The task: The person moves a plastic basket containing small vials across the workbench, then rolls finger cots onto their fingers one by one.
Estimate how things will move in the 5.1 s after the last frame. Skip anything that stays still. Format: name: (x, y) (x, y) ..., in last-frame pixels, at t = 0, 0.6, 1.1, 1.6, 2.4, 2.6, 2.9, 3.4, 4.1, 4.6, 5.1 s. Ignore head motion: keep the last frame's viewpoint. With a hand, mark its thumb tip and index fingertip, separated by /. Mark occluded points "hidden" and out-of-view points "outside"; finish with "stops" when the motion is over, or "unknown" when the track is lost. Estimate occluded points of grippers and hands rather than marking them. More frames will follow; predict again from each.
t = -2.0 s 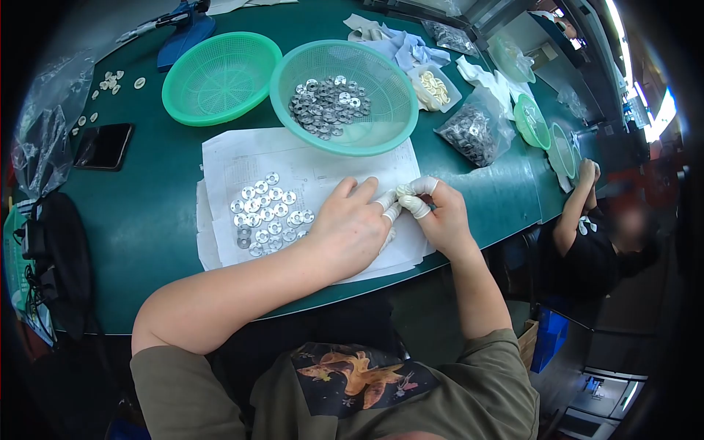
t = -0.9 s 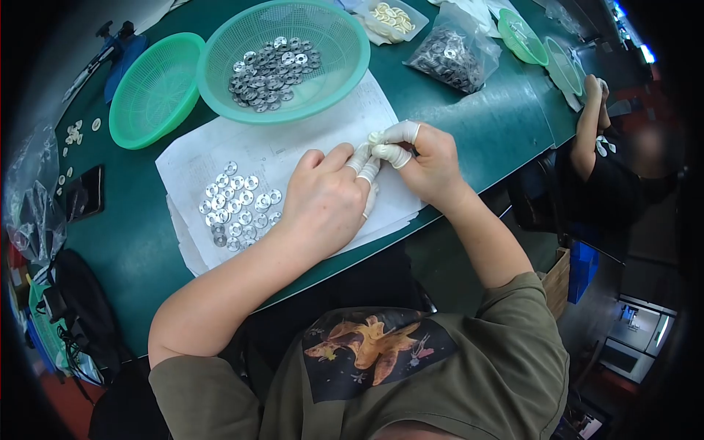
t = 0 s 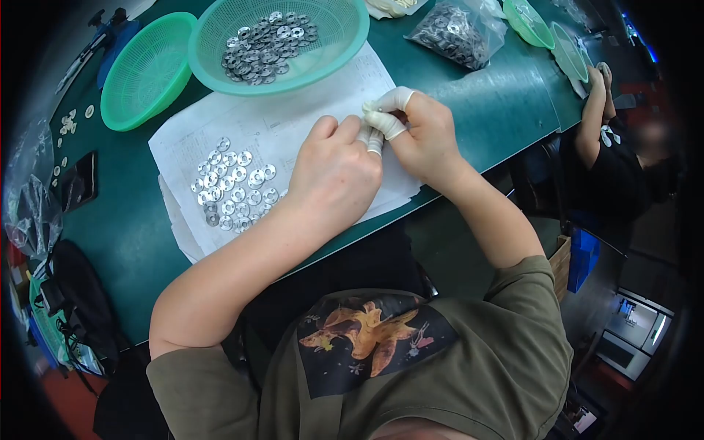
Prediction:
left hand: (365, 168)/(366, 149) (362, 162)/(362, 149) (367, 166)/(374, 145) (368, 170)/(374, 147) (378, 174)/(380, 147) (376, 175)/(375, 148) (379, 177)/(379, 148) (378, 172)/(376, 147) (378, 171)/(372, 169) (382, 168)/(378, 162) (387, 178)/(379, 161)
right hand: (373, 114)/(378, 110) (378, 112)/(379, 107) (389, 126)/(390, 115) (386, 133)/(387, 118) (386, 136)/(390, 127) (386, 134)/(388, 126) (386, 137)/(388, 127) (387, 135)/(389, 127) (388, 124)/(390, 119) (387, 124)/(391, 115) (382, 126)/(386, 115)

